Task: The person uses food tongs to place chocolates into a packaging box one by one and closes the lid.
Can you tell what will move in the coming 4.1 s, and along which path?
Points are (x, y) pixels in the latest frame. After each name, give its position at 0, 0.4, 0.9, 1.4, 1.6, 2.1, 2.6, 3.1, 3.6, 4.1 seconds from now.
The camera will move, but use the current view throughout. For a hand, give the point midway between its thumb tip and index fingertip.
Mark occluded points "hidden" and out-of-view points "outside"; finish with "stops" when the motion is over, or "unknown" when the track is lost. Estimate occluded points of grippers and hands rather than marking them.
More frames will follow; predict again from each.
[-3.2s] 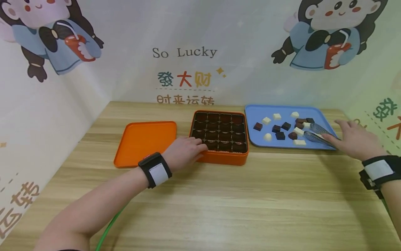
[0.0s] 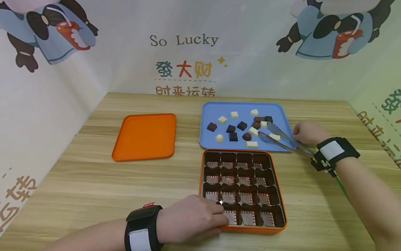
metal food tongs: (288, 141) (288, 141) (288, 141) (278, 140) (278, 140) (274, 131) (260, 134) (260, 129) (227, 144) (206, 152)
white rectangular chocolate: (252, 144) (252, 144) (252, 144) (252, 144) (252, 144) (252, 144) (244, 143) (243, 136) (212, 155) hidden
left hand: (217, 221) (217, 223) (204, 158) (204, 162) stops
right hand: (282, 138) (280, 138) (276, 132) (269, 142) (270, 143) (265, 133) (258, 139) (258, 135) (231, 147) (217, 147)

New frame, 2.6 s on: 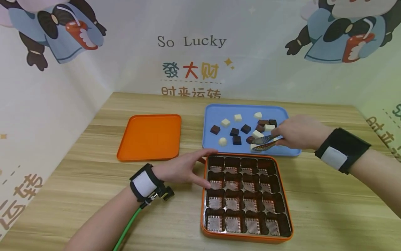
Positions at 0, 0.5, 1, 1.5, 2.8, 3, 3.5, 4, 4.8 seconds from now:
metal food tongs: (276, 139) (276, 133) (251, 150) (228, 158) (283, 129) (281, 128) (272, 129) (275, 127) (248, 155)
white rectangular chocolate: (255, 146) (252, 139) (221, 159) hidden (216, 168) stops
white rectangular chocolate: (258, 134) (258, 134) (258, 134) (258, 134) (258, 134) (258, 134) (257, 133) (252, 131) (230, 164)
right hand: (265, 143) (266, 138) (238, 150) (225, 149) (274, 133) (273, 132) (265, 131) (268, 134) (243, 152)

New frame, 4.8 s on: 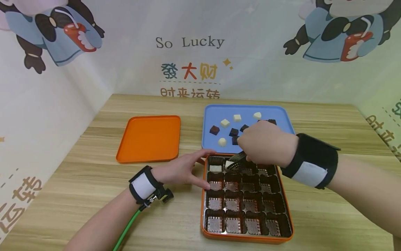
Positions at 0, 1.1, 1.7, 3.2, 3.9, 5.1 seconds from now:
metal food tongs: (244, 155) (235, 164) (281, 137) (301, 132) (270, 154) (259, 158)
white rectangular chocolate: hidden hidden hidden (276, 134) (249, 164) (245, 169)
right hand: (242, 152) (235, 150) (268, 138) (290, 135) (267, 157) (259, 158)

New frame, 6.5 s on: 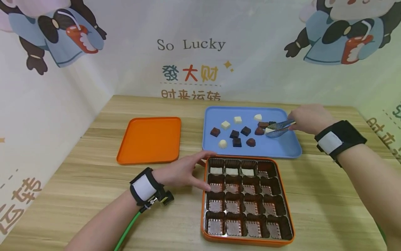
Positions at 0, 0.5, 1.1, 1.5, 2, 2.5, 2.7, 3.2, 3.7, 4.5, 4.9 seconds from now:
metal food tongs: (287, 125) (291, 125) (291, 149) (283, 159) (268, 169) (275, 163) (284, 152) (275, 136) (271, 138) (271, 139) (242, 168)
white rectangular chocolate: (270, 130) (271, 128) (262, 154) (268, 166) (263, 172) stops
round brown chocolate: (251, 142) (251, 142) (251, 142) (251, 142) (251, 142) (251, 142) (251, 142) (251, 142) (250, 143) (245, 143) (218, 176)
right hand: (279, 129) (284, 130) (284, 150) (284, 159) (269, 157) (276, 159) (278, 154) (270, 140) (265, 141) (263, 141) (241, 166)

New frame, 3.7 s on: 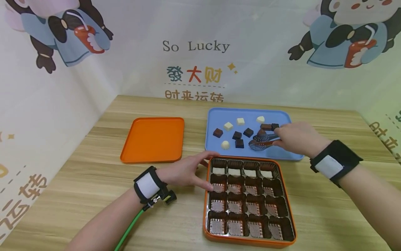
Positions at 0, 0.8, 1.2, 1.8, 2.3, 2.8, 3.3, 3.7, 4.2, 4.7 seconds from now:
metal food tongs: (273, 139) (274, 141) (245, 168) (223, 181) (238, 169) (253, 157) (237, 130) (227, 130) (234, 129) (261, 158)
round brown chocolate: (253, 144) (247, 144) (221, 175) (216, 183) (217, 185) stops
square brown chocolate: (218, 132) (218, 132) (218, 132) (218, 132) (218, 132) (218, 132) (218, 132) (218, 132) (217, 131) (233, 160)
right hand: (268, 143) (266, 142) (244, 166) (228, 171) (221, 173) (250, 158) (234, 134) (225, 131) (231, 133) (258, 158)

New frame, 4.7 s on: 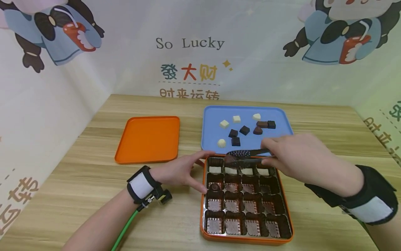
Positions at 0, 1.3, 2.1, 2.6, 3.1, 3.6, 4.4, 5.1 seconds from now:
metal food tongs: (257, 156) hidden (287, 122) (277, 116) (279, 118) (285, 138) (260, 181) (264, 170)
square brown chocolate: (229, 160) hidden (231, 186) stops
rectangular brown chocolate: (262, 124) (262, 124) (262, 124) (261, 124) (262, 122) (257, 140) (248, 183) (248, 187)
right hand: (254, 157) (237, 172) (279, 125) (271, 119) (273, 122) (279, 138) (265, 173) (264, 170)

